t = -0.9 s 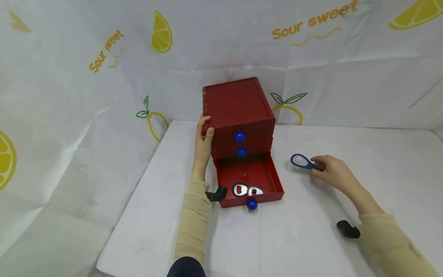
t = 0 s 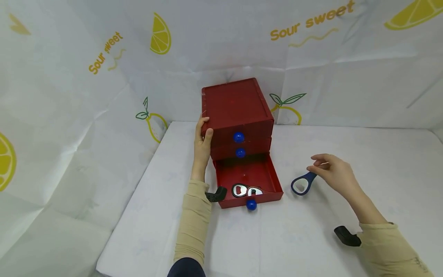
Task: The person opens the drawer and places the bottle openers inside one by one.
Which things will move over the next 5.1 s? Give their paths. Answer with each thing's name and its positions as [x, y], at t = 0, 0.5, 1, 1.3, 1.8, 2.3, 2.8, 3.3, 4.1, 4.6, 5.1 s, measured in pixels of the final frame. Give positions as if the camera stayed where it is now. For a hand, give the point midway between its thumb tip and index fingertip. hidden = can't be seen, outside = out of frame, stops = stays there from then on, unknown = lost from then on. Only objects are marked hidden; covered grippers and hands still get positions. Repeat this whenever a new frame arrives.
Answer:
blue bottle opener: [305, 181] [300, 174] [298, 163] [295, 160] [278, 164] [261, 177] [248, 188] [249, 187] [249, 188] [249, 188] [246, 179]
right hand: [317, 164] [314, 164] [314, 162] [315, 162] [297, 164] [276, 172] [262, 180] [263, 177] [261, 197] [256, 210] [248, 196]

